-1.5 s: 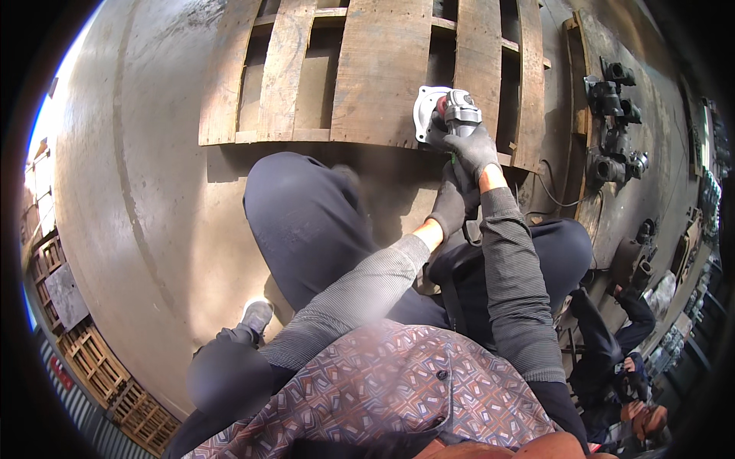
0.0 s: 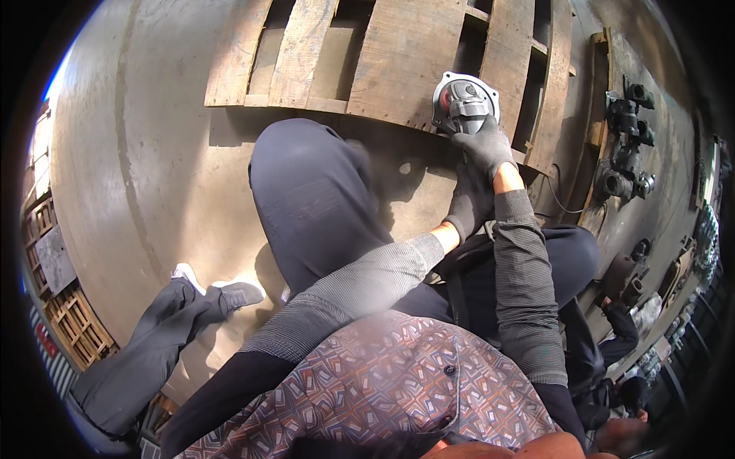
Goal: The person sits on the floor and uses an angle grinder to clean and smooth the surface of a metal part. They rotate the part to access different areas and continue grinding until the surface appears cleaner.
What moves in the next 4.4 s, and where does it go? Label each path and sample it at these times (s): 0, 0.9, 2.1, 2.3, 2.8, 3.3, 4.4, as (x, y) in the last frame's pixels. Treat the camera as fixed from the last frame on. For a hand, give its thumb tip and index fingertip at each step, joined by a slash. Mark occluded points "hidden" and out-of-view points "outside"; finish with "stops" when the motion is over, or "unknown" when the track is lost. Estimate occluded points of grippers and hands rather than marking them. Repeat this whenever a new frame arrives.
grey angle grinder with red wheel: (470, 140) (478, 155) (486, 159) (479, 158) (477, 155) (465, 153) (469, 159)
left hand: (499, 190)/(482, 161) (495, 204)/(491, 178) (499, 216)/(501, 194) (498, 213)/(488, 182) (494, 212)/(478, 176) (485, 212)/(467, 183) (489, 220)/(468, 183)
right hand: (459, 142)/(486, 126) (463, 156)/(489, 141) (469, 163)/(493, 154) (464, 162)/(489, 153) (459, 155)/(485, 146) (451, 159)/(480, 148) (455, 161)/(481, 155)

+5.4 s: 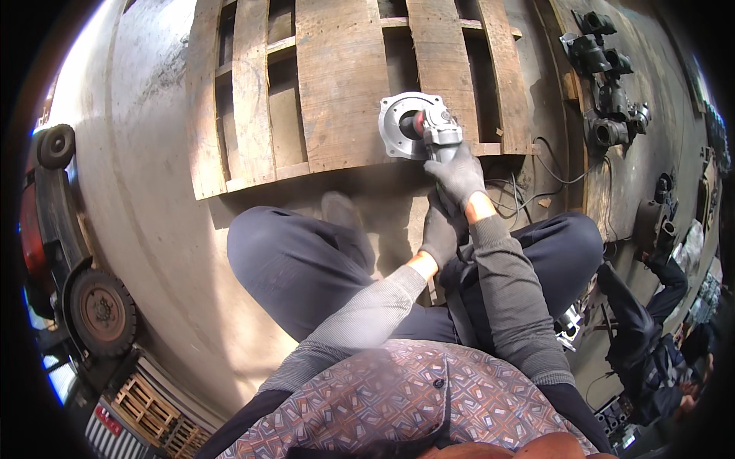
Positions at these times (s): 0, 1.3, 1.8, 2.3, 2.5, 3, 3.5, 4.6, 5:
grey angle grinder with red wheel: (447, 160) (447, 157) (467, 154) (591, 123) (572, 120) (536, 96) (547, 101) stops
flanged metal pipe fitting: (411, 124) (411, 124) (411, 124) (411, 124) (411, 121) (398, 114) (403, 108) (412, 118) (435, 125)
left hand: (471, 207)/(445, 185) (473, 202)/(452, 184) (490, 208)/(458, 174) (446, 169)/(425, 144) (429, 166)/(419, 141) (401, 142)/(403, 129) (408, 121)/(409, 101) (412, 92)/(410, 110) (439, 107)/(426, 123)
right hand: (428, 165)/(459, 150) (429, 163)/(460, 146) (448, 147)/(465, 132) (607, 89)/(591, 80) (601, 87)/(575, 74) (571, 64)/(560, 60) (581, 61)/(568, 57) (571, 59)/(555, 54) (568, 59)/(554, 52)

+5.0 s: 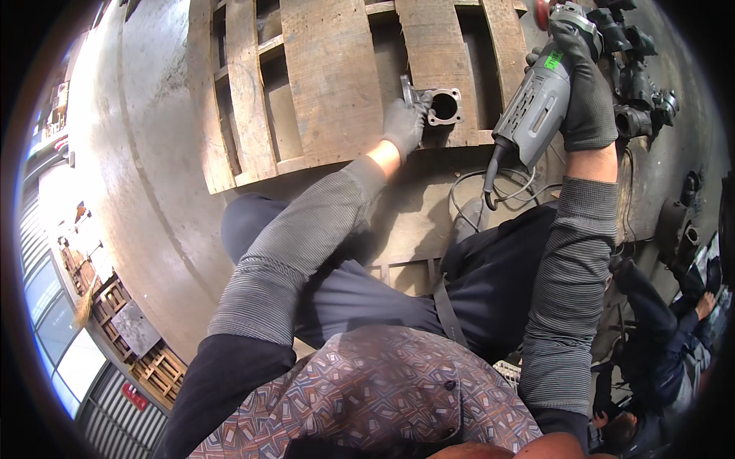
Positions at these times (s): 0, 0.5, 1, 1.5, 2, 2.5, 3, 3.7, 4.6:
grey angle grinder with red wheel: (546, 85) (525, 107) (493, 135) (487, 145) (480, 140) (473, 141) (482, 142) (471, 133) (478, 138)
left hand: (430, 95)/(421, 111) (432, 101)/(437, 96) (497, 219)/(469, 177) (500, 220)/(470, 188) (497, 211)/(479, 177) (495, 206)/(474, 173) (499, 215)/(474, 180) (501, 199)/(477, 164) (496, 214)/(472, 179)
right hand: (563, 36)/(547, 28) (519, 64)/(520, 71) (483, 108)/(489, 106) (466, 124)/(489, 121) (452, 127)/(490, 120) (448, 124)/(488, 119) (454, 124)/(492, 119) (441, 118)/(482, 112) (454, 121)/(489, 118)

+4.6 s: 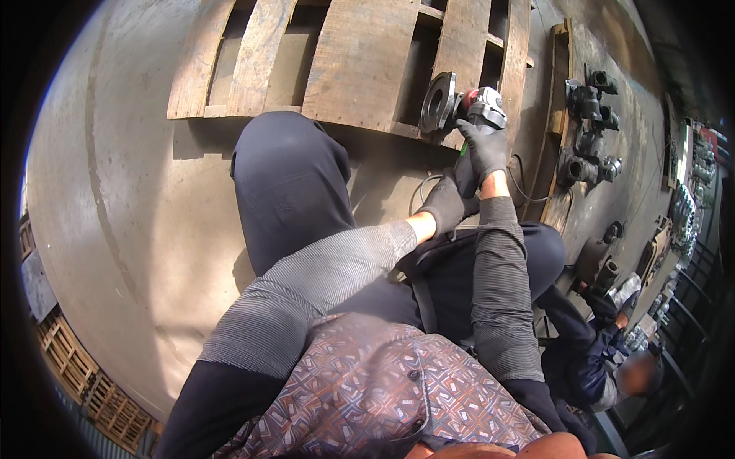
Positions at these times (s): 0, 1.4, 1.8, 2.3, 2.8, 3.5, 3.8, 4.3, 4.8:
grey angle grinder with red wheel: (474, 145) (467, 166) (462, 159) (469, 167) (475, 154) (464, 164) (468, 165) (564, 169) (522, 163)
left hand: (478, 208)/(456, 177) (467, 225)/(450, 202) (471, 221)/(445, 190) (469, 227)/(449, 202) (472, 210)/(448, 184) (471, 229)/(451, 201) (476, 226)/(454, 195) (456, 161)/(441, 137) (449, 155)/(432, 147)
right hand: (459, 125)/(481, 133) (450, 148)/(481, 158) (447, 138)/(478, 147) (453, 149)/(483, 160) (461, 133)/(486, 146) (446, 150)/(483, 155) (455, 146)/(480, 153) (595, 151)/(577, 136) (527, 136)/(523, 134)

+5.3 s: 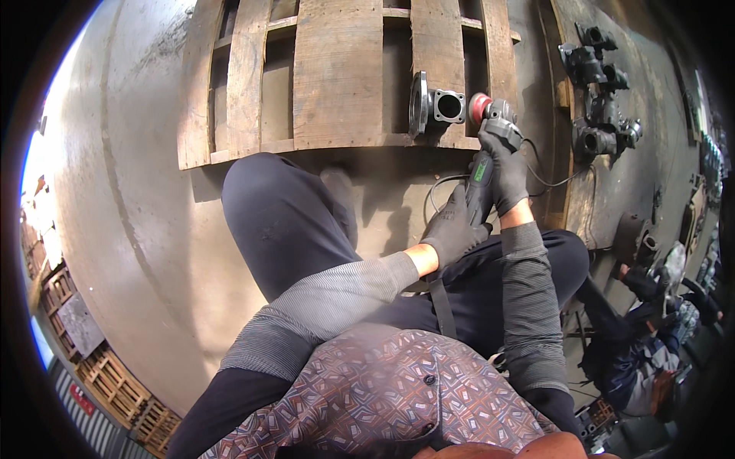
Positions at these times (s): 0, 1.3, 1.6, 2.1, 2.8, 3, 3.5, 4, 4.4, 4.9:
grey angle grinder with red wheel: (486, 164) (472, 170) (470, 163) (535, 151) (509, 159) (488, 173) (481, 184) (478, 187) (477, 182) (566, 147)
left hand: (483, 228)/(461, 195) (479, 230)/(463, 205) (482, 226)/(469, 200) (467, 185)/(469, 176) (410, 152)/(396, 138) (442, 183)/(439, 180) (488, 238)/(477, 211) (492, 238)/(473, 216) (493, 229)/(472, 208) (423, 158)/(405, 144)
right hand: (481, 136)/(484, 140) (454, 159)/(483, 151) (452, 154)/(481, 147) (539, 118)/(537, 119) (499, 134)/(508, 130) (472, 163)/(494, 153) (462, 174)/(486, 167) (458, 179)/(483, 170) (456, 173)/(482, 164) (585, 117)/(568, 112)

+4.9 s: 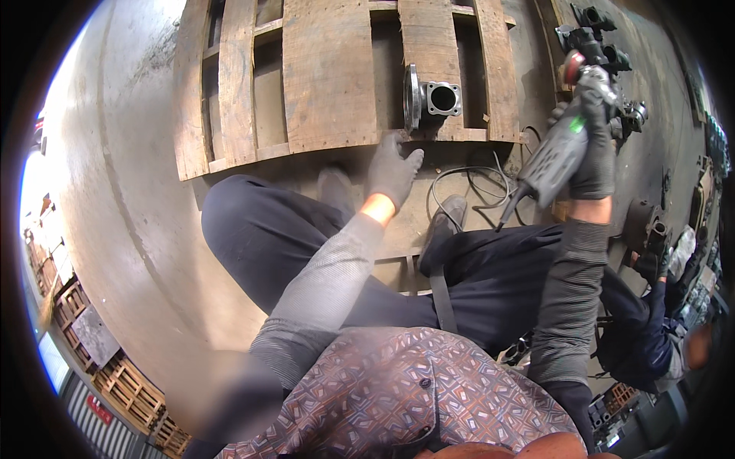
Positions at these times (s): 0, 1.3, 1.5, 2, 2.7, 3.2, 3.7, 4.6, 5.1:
grey angle grinder with red wheel: (568, 135) (540, 131) (543, 132) (543, 134) (540, 132) (491, 157) (468, 173) (468, 172) (473, 170)
flanged metal pipe fitting: (432, 101) (427, 115) (429, 127) (436, 122) (435, 113) (432, 131) stops
left hand: (421, 154)/(401, 140) (425, 106)/(405, 108) (423, 94)/(424, 100) (447, 136)/(427, 123) (429, 107)/(422, 100) (431, 163)/(422, 137) stops
right hand: (586, 102)/(568, 98) (539, 96)/(535, 99) (546, 96)/(535, 98) (553, 100)/(541, 92) (542, 95)/(533, 98) (474, 137)/(485, 127) (446, 171)/(472, 154) stops

